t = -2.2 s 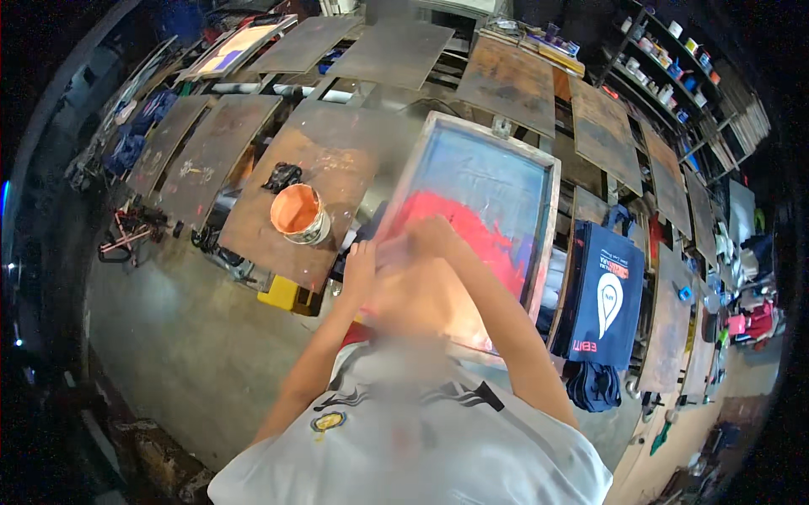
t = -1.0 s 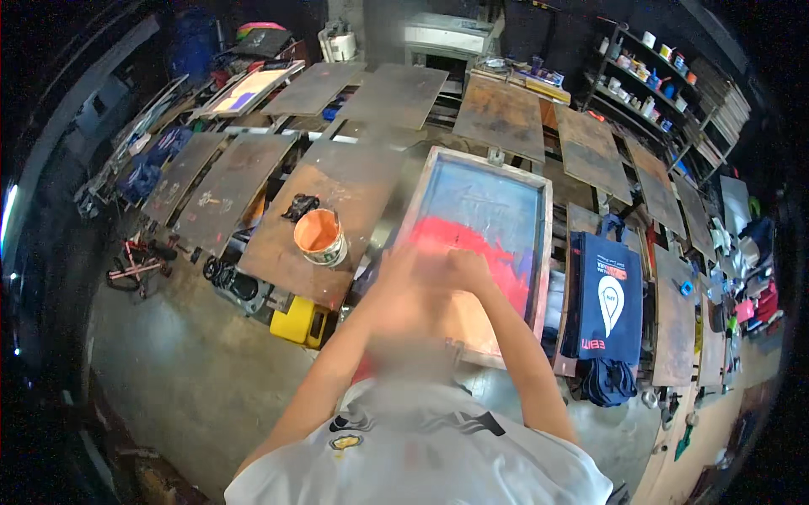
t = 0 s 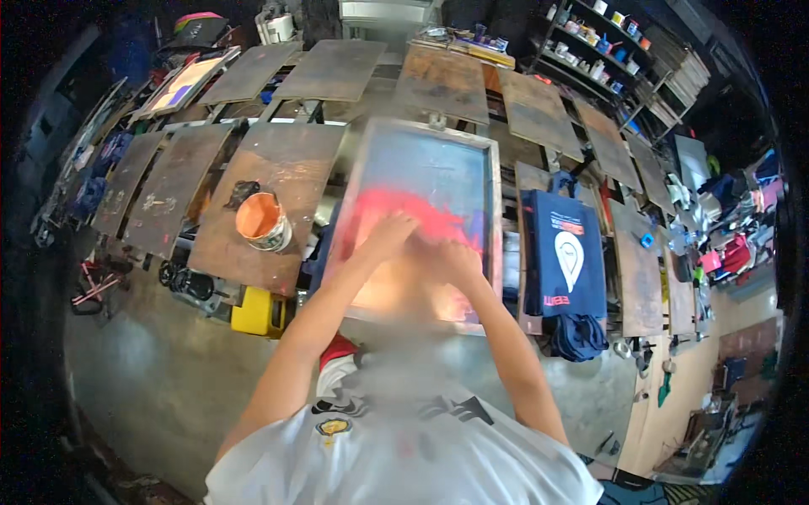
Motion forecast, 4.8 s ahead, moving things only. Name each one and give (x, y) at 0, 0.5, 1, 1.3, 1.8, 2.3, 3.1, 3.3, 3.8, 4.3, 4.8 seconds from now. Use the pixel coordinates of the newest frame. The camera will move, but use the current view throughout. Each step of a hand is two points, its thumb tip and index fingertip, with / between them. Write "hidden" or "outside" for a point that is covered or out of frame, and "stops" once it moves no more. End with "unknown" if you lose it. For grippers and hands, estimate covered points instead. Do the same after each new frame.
wooden squeegee: (426, 249) (464, 268) (392, 241) (421, 251) (472, 283) (399, 241) (450, 265) (462, 277) (391, 232) (362, 247) (369, 248)
left hand: (408, 245)/(416, 227) (453, 256)/(467, 254) (373, 243)/(387, 227) (404, 243)/(422, 228) (463, 268)/(478, 269) (382, 239)/(398, 223) (435, 257)/(454, 245) (444, 268)/(465, 263) (378, 238)/(385, 216) (356, 259)/(345, 236) (361, 261)/(356, 235)
right hand: (428, 268)/(445, 252) (451, 289)/(473, 286) (395, 262)/(413, 252) (422, 267)/(439, 261) (457, 300)/(477, 303) (401, 262)/(419, 251) (448, 286)/(467, 281) (450, 294)/(471, 295) (407, 245)/(418, 230) (385, 249)/(382, 235) (388, 250)/(391, 230)

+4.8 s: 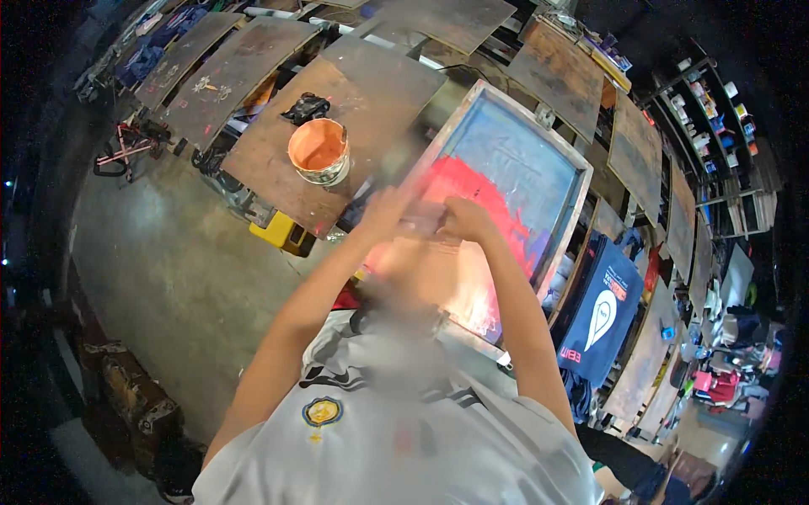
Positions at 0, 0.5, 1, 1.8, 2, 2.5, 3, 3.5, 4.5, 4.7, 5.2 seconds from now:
wooden squeegee: (421, 220) (442, 230) (445, 241) (414, 265) (435, 253) (431, 254) (441, 257) (444, 236) (429, 270) (425, 280) (436, 283)
left hand: (408, 230)/(413, 202) (423, 230)/(441, 207) (429, 237)/(444, 215) (397, 257)/(410, 236) (417, 246)/(432, 227) (414, 256)/(429, 234) (422, 258)/(436, 235) (430, 241)/(440, 214) (413, 264)/(423, 242) (394, 289)/(414, 270) (406, 306)/(417, 285)
right hand: (440, 230)/(451, 209) (443, 252)/(461, 238) (451, 260)/(476, 248) (424, 284)/(440, 267) (441, 278)/(458, 266) (440, 281)/(456, 268) (449, 280)/(466, 267) (457, 259)/(471, 243) (452, 282)/(457, 272) (446, 303)/(449, 283) (462, 305)/(460, 290)

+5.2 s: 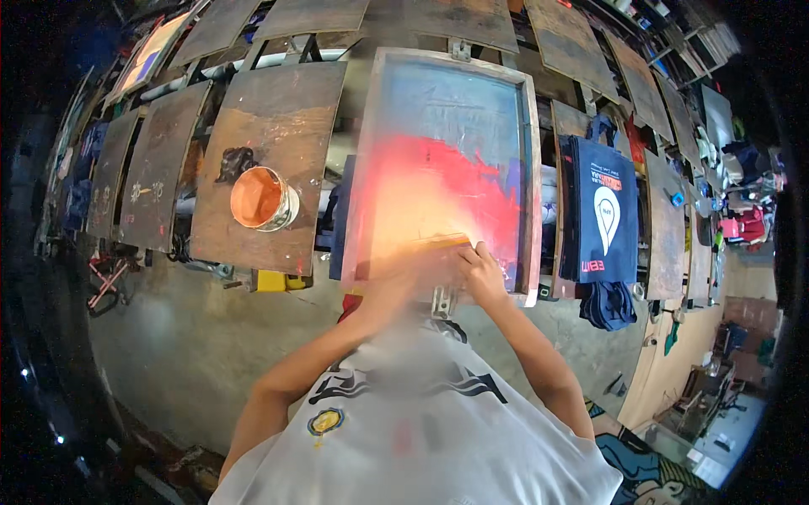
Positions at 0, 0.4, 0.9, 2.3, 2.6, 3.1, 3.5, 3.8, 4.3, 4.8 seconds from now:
wooden squeegee: (431, 261) (451, 265) (473, 240) (489, 246) (504, 236) (416, 212) (412, 210) (494, 235) (467, 212) (395, 195)
left hand: (413, 296)/(415, 271) (434, 287)/(441, 260) (464, 207)/(466, 199) (472, 241)/(484, 212) (492, 231)/(511, 202) (410, 220)/(403, 185) (400, 215)/(387, 185) (479, 233)/(492, 204) (453, 210)/(473, 181) (392, 207)/(372, 178)
right hand: (465, 271)/(457, 258) (481, 273)/(473, 263) (499, 258)/(503, 243) (501, 267)/(513, 257) (506, 260)/(517, 258) (440, 228)/(449, 216) (435, 231)/(439, 217) (491, 264)/(506, 260) (464, 240)/(480, 240) (423, 201)/(428, 184)

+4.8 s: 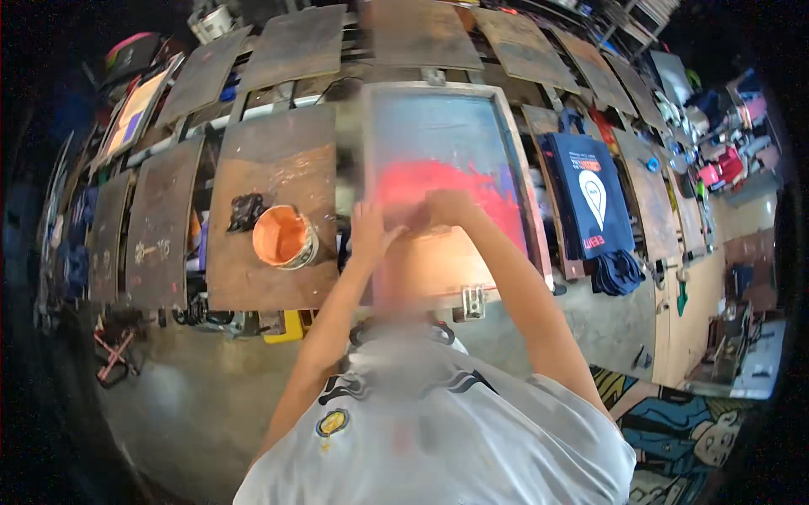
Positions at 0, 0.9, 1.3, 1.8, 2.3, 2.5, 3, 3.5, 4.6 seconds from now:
wooden squeegee: (404, 218) (499, 243) (483, 236) (419, 230) (477, 242) (459, 238) (467, 227) (470, 244) (485, 223)
left hand: (406, 229)/(383, 206) (486, 244)/(493, 217) (470, 237)/(484, 210) (408, 239)/(412, 208) (465, 245)/(480, 216) (442, 239)/(460, 211) (457, 234)/(462, 203) (451, 242)/(469, 219) (470, 225)/(485, 199)
right hand: (430, 219)/(431, 203) (508, 262)/(519, 255) (491, 259)/(498, 254) (439, 251)/(441, 240) (479, 270)/(492, 259) (457, 263)/(472, 255) (479, 249)/(487, 239) (466, 269)/(482, 264) (485, 247)/(501, 240)

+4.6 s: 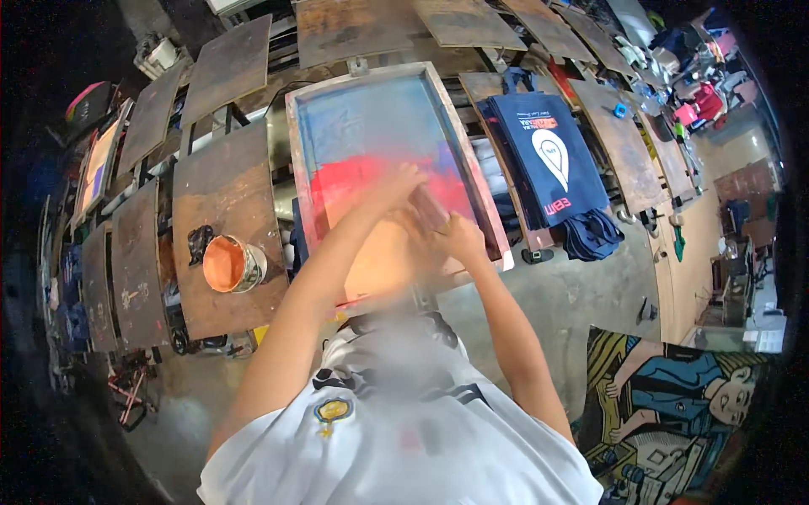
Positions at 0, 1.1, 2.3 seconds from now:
wooden squeegee: (429, 208) (389, 275) (375, 285)
left hand: (414, 213)/(424, 184) (377, 288)/(359, 278) (359, 302)/(348, 282)
right hand: (431, 234)/(450, 223) (415, 257)/(410, 250) (399, 277)/(395, 270)

